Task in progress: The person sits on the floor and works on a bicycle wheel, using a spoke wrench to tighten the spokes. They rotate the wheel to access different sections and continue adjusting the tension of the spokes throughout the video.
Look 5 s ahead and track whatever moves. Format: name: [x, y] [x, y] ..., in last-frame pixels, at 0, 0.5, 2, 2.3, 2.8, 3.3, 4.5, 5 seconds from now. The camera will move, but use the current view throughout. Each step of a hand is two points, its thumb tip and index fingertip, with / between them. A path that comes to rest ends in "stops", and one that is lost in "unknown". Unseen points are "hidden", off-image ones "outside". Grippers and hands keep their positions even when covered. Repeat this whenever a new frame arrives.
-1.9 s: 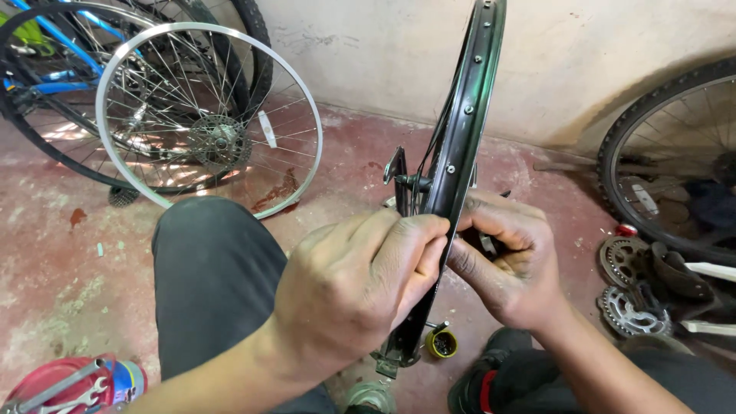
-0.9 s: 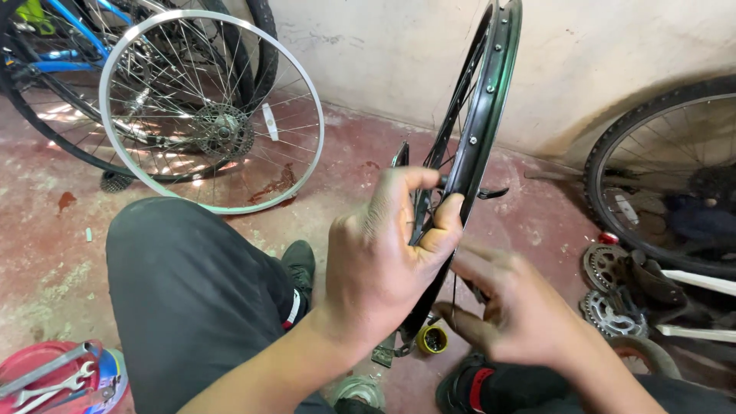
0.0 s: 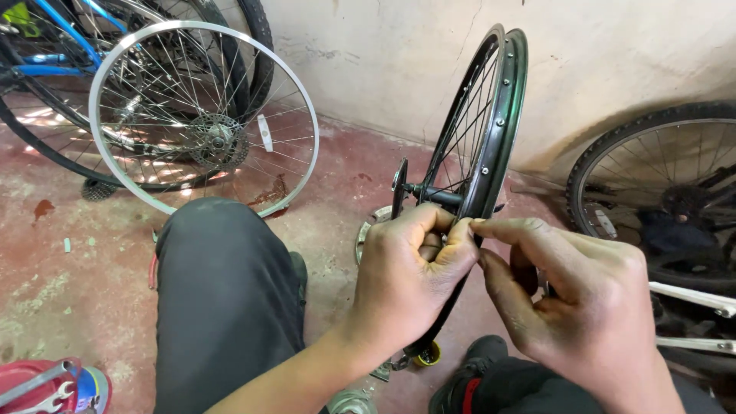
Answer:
black bicycle wheel: [460, 198] [455, 213] [462, 210] [463, 212] [465, 208] [455, 205] stops
round silver spoke wrench: [544, 289] hidden [411, 404] [414, 403] [414, 407] [454, 400] hidden hidden
left hand: [465, 235]/[456, 252] [455, 265]/[441, 273] [404, 358]/[412, 338] [395, 352]/[417, 334] [382, 330]/[391, 347] [329, 271]/[343, 277] [458, 350]/[472, 353] [481, 324]/[495, 326]
right hand: [493, 262]/[480, 231] [456, 357]/[439, 364] [411, 366]/[409, 350] [419, 360]/[412, 358] [418, 361]/[409, 351] [462, 367]/[448, 357] [479, 294]/[478, 296] [476, 292]/[482, 290]

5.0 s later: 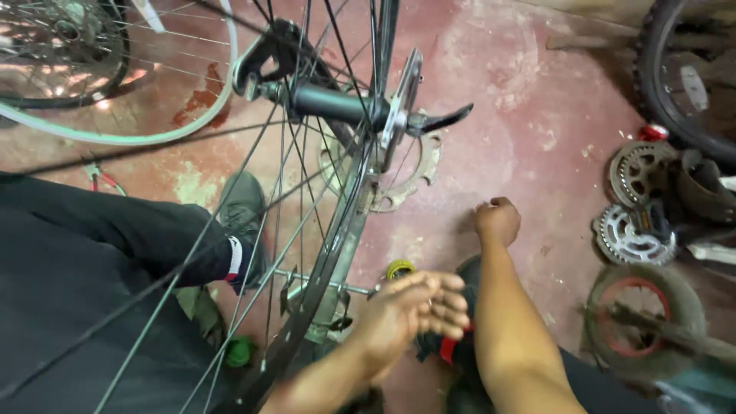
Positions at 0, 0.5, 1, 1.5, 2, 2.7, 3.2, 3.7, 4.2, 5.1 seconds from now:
black bicycle wheel: [339, 121] [339, 121] [339, 121] [339, 121] [337, 93] [379, 104] [366, 116] [369, 111] [379, 109] [367, 117]
left hand: [432, 285]/[457, 284] [473, 349]/[482, 358] unknown
right hand: [480, 209]/[489, 206] [475, 207]/[480, 212] outside unknown

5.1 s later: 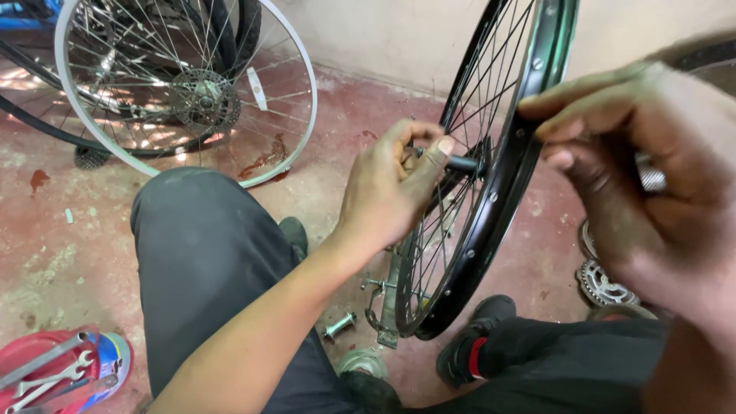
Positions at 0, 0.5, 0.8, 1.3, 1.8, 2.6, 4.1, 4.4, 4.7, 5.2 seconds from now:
round silver spoke wrench: [650, 173] [644, 206] [666, 142] [710, 111] [697, 114] [695, 109] [697, 116] stops
left hand: [446, 147]/[441, 143] [472, 160]/[473, 179] [442, 132]/[437, 177] [462, 162]/[433, 211] [456, 145]/[481, 106] [449, 175]/[452, 199] [455, 153]/[462, 189] [465, 163]/[485, 168] [466, 215]/[457, 246] [444, 168]/[456, 176]
right hand: [537, 139]/[557, 132] [545, 161]/[553, 158] [558, 124]/[572, 112] [603, 83]/[632, 68] [611, 79]/[638, 58] [603, 70]/[636, 55] [605, 85]/[640, 65] [607, 85]/[642, 64] [605, 77]/[641, 62] [604, 78]/[639, 63]

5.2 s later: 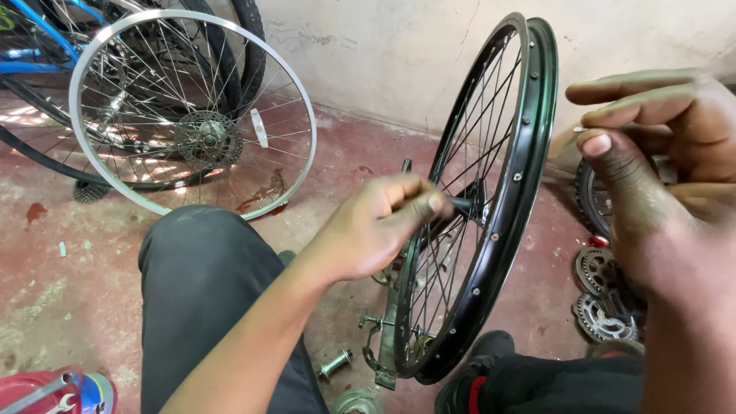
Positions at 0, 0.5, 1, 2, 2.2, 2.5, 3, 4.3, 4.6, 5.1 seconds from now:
round silver spoke wrench: [665, 170] [664, 178] [663, 179] [656, 183] [657, 183] [653, 181] [645, 182] [618, 193] [615, 197] [614, 201]
small silver spoke nipple: [578, 130] [576, 140] [577, 139] [570, 145] [570, 144] [568, 142] [562, 144] [535, 157] [530, 162] [524, 168]
left hand: [439, 208]/[451, 215] [459, 235]/[465, 262] [452, 240]/[445, 237] [451, 216]/[464, 216] [428, 206]/[425, 225] [413, 238]/[389, 260] [439, 258]/[400, 279] [445, 258]/[420, 288] [447, 228]/[453, 260] [449, 229]/[420, 253]
right hand: [581, 134]/[609, 124] [582, 146]/[608, 133] [581, 145]/[606, 131] [573, 150]/[597, 138] [575, 153]/[598, 137] [572, 151]/[596, 138] [565, 152]/[587, 141] [536, 159]/[553, 157] [525, 164]/[546, 164] [524, 168]/[544, 169]

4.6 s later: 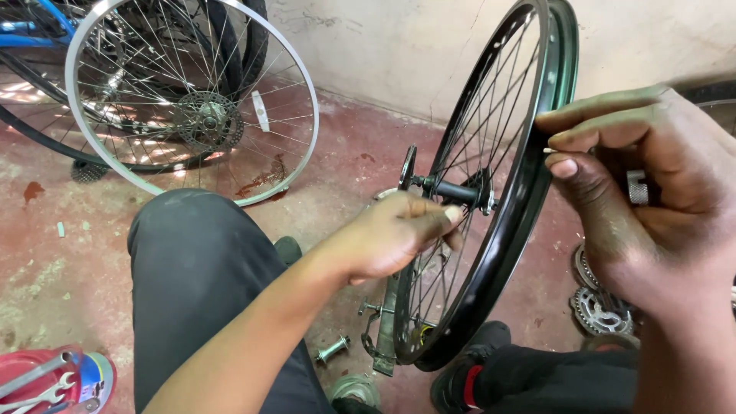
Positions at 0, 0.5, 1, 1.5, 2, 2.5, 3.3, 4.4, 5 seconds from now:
round silver spoke wrench: [637, 187] [636, 191] [626, 239] [567, 301] [572, 304] [585, 260] hidden hidden hidden
small silver spoke nipple: [550, 151] [543, 156] [511, 213] [492, 246] hidden hidden hidden hidden hidden
left hand: [456, 218]/[460, 251] [459, 218]/[428, 242] [481, 237]/[499, 220] [478, 231]/[496, 209] [480, 236]/[499, 213] [477, 256]/[500, 219] [491, 259]/[476, 266] [484, 255]/[478, 265] [492, 235]/[479, 257]
right hand: [544, 152]/[567, 152] [543, 156]/[564, 157] [525, 227]/[528, 224] [516, 255]/[516, 253] [523, 254]/[517, 251] [519, 255]/[540, 250] [493, 249]/[487, 246] [477, 257]/[468, 263] [489, 265]/[495, 272]

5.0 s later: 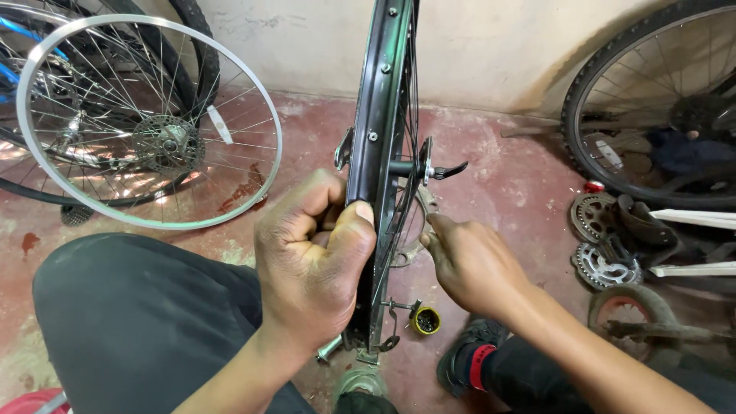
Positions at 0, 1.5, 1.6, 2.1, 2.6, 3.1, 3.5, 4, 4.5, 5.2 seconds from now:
black bicycle wheel: [385, 167] [398, 170] [395, 168] [393, 171] [390, 168] [390, 168] [399, 165] [388, 165] [389, 168] [413, 154]
round silver spoke wrench: hidden hidden hidden hidden hidden hidden hidden hidden [439, 201] [448, 187]
left hand: [359, 216]/[346, 241] [376, 214]/[366, 233] [376, 214]/[367, 232] [373, 212]/[362, 234] [373, 213]/[366, 233] [372, 220]/[364, 242] [380, 225]/[374, 239] [371, 227]/[364, 243] [376, 233]/[368, 248] [389, 207]/[384, 204]
right hand: [429, 242]/[439, 249] [410, 250]/[414, 249] [410, 253]/[421, 252] [417, 260]/[429, 252] [406, 252]/[422, 216] [407, 231]/[409, 217] [411, 242]/[408, 223] [393, 266]/[379, 255] [395, 211]/[389, 206] [401, 200]/[398, 194]

